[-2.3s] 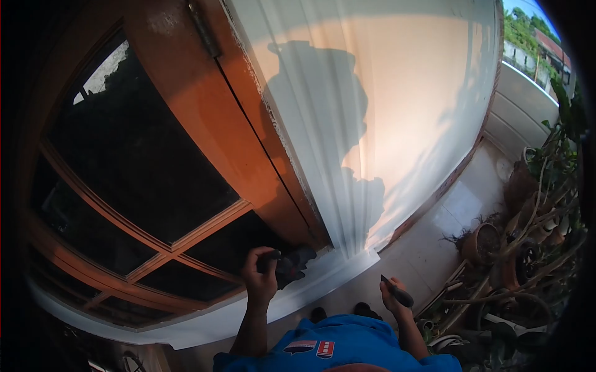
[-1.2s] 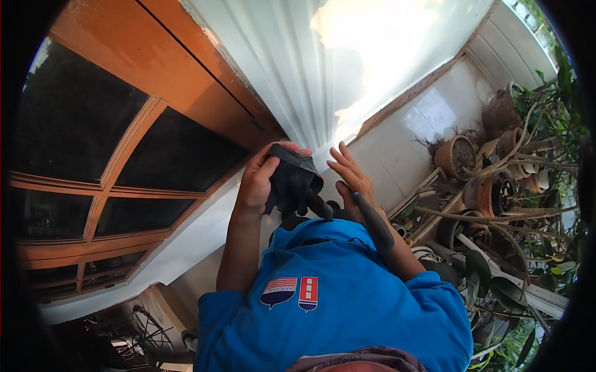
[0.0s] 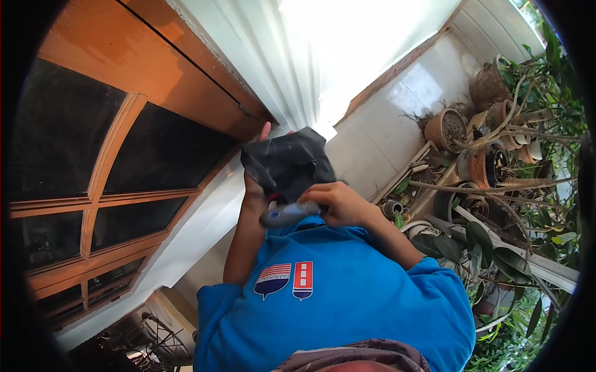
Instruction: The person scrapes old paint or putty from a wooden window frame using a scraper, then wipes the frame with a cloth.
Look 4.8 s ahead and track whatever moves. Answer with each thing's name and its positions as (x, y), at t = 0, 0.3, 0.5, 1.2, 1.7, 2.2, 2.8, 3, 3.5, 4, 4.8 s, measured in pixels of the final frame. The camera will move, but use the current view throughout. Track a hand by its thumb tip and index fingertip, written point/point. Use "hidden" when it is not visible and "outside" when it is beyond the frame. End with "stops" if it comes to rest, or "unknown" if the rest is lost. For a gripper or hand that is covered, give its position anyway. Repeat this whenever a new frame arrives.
dark grey cloth: (287, 165) (275, 165) (280, 170) (350, 180) (299, 177) (283, 181) (179, 102) (105, 53) (76, 17) hidden hidden
metal scraper with dark handle: (293, 213) (341, 156) (328, 167) (356, 135) (359, 141) (315, 174) (342, 162) (358, 145) (361, 125) (344, 124) (330, 118)
left hand: (251, 145)/(270, 124) (239, 150)/(261, 123) (247, 149)/(272, 122) (308, 170)/(300, 149) (289, 158)/(300, 151) (285, 185)/(282, 172) (190, 143)/(191, 113) (155, 47)/(140, 40) outside unknown
right hand: (320, 205)/(308, 198) (332, 170)/(332, 162) (321, 180)/(318, 167) (340, 155)/(340, 160) (333, 162)/(335, 157) (301, 187)/(302, 181) (321, 178)/(322, 166) (341, 166)/(340, 157) (349, 146)/(348, 140) (338, 146)/(336, 140) (328, 138)/(327, 134)

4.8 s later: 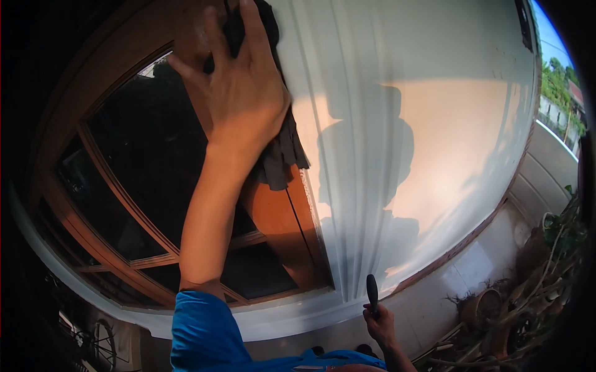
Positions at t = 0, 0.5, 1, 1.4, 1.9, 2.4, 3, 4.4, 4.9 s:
dark grey cloth: (279, 139) (288, 142) (255, 75) (264, 65) (280, 194) (282, 181) (303, 317) (304, 306) (310, 312)
metal scraper with dark handle: (372, 298) (379, 299) (376, 297) (380, 299) (362, 305) (378, 328) (353, 332) (329, 317) (293, 310)
left hand: (262, 64)/(242, 1) (282, 157)/(284, 113) outside (249, 35)/outside (301, 219)/(301, 202) (304, 206)/(298, 178) (302, 306)/(311, 305) (308, 296)/(313, 294) (301, 311)/(310, 308)
right hand: (365, 311)/(366, 308) (372, 313)/(373, 310) (370, 311)/(370, 309) (373, 311)/(373, 310) (360, 318)/(361, 316) (360, 330)/(362, 324) (342, 331)/(342, 320) (314, 324)/(324, 318) (289, 327)/(306, 314)

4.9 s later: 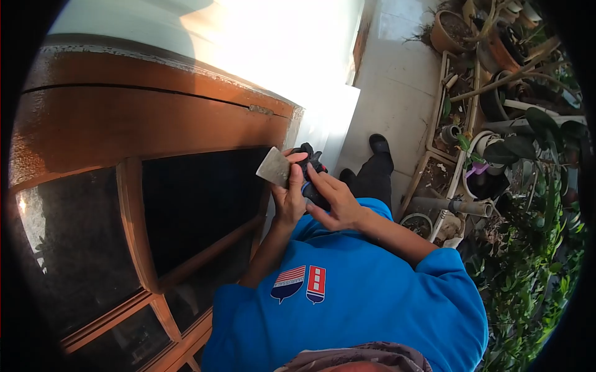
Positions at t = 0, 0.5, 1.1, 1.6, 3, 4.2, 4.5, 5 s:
dark grey cloth: (308, 158) (306, 145) (290, 110) (298, 111) (278, 106) (232, 94) (263, 101) (290, 124)
metal scraper with dark handle: (291, 179) (296, 177) (284, 202) (277, 193) (268, 194) stops
left hand: (298, 170)/(304, 155) (300, 172)/(308, 167) (286, 199)/(296, 192) (281, 190)/(293, 183) (275, 191)/(286, 184) (274, 195)/(286, 189) stops
right hand: (315, 199)/(310, 165) (305, 151)/(303, 146) (279, 121)/(283, 107) (288, 121)/(289, 110) (278, 115)/(272, 101) (227, 105)/(228, 89) (256, 110)/(257, 102) (289, 121)/(289, 122)

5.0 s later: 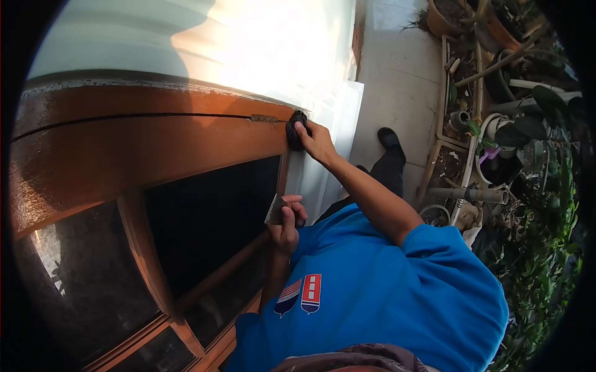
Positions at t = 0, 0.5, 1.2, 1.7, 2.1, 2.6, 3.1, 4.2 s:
dark grey cloth: (296, 129) (295, 121) (235, 107) (224, 112) (224, 110) (156, 103) (41, 117) (33, 122)
metal scraper with dark handle: (281, 211) (279, 215) (281, 216) (273, 213) (274, 208) (268, 204) (261, 195) (250, 202)
left hand: (285, 208)/(298, 198) (283, 211)/(295, 202) (284, 212)/(297, 204) (276, 210)/(290, 199) (278, 205)/(293, 194) (271, 201)/(287, 188) (263, 195)/(283, 183) (252, 203)/(274, 187)
right hand: (295, 126)/(295, 127) (293, 125)/(298, 128) (233, 123)/(234, 118) (225, 122)/(219, 111) (230, 119)/(217, 101) (176, 113)/(155, 94) (64, 114)/(37, 101) unknown

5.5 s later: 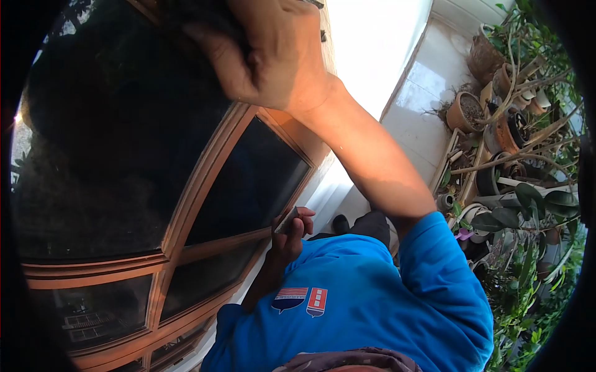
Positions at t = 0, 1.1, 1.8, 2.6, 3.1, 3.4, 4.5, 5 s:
dark grey cloth: (214, 19) (308, 140) (320, 143) (330, 152) (330, 150) (314, 190) (316, 181) (317, 175)
metal scraper with dark handle: (290, 222) (295, 228) (293, 227) (301, 224) (300, 220) (303, 216) (318, 210) (311, 216)
left hand: (295, 222)/(311, 215) (302, 227)/(311, 221) (300, 227)/(309, 222) (307, 223)/(317, 220) (307, 219)/(317, 217) (310, 215)/(319, 215) (325, 209)/(330, 212) (319, 215)/(324, 217)
right hand: (219, 52)/(234, 30) (302, 158)/(311, 148) (316, 152)/(318, 156) (326, 153)/(327, 160) (332, 146)/(333, 153) (319, 180)/(321, 185) (322, 180)/(318, 182) (320, 179)/(319, 179)

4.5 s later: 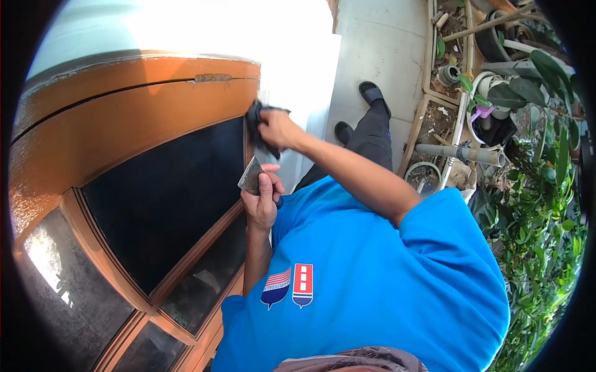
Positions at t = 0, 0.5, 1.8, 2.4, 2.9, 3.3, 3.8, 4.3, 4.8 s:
dark grey cloth: (258, 127) (259, 119) (257, 89) (253, 94) (250, 109) (247, 107) (250, 107) stops
left hand: (261, 175)/(276, 169) (260, 184)/(274, 177) (258, 172)/(266, 166) (265, 158)/(269, 150) (267, 161)/(271, 151) (273, 163)/(277, 153) (274, 164)/(278, 154) (278, 166)/(282, 157) (279, 167)/(284, 158)
right hand: (264, 123)/(263, 126) (264, 121)/(264, 121) (255, 107)/(254, 99) (255, 104)/(262, 75) (249, 102)/(260, 71) (246, 109)/(256, 70) (251, 113)/(264, 77) (250, 121)/(260, 80) (254, 114)/(265, 78)

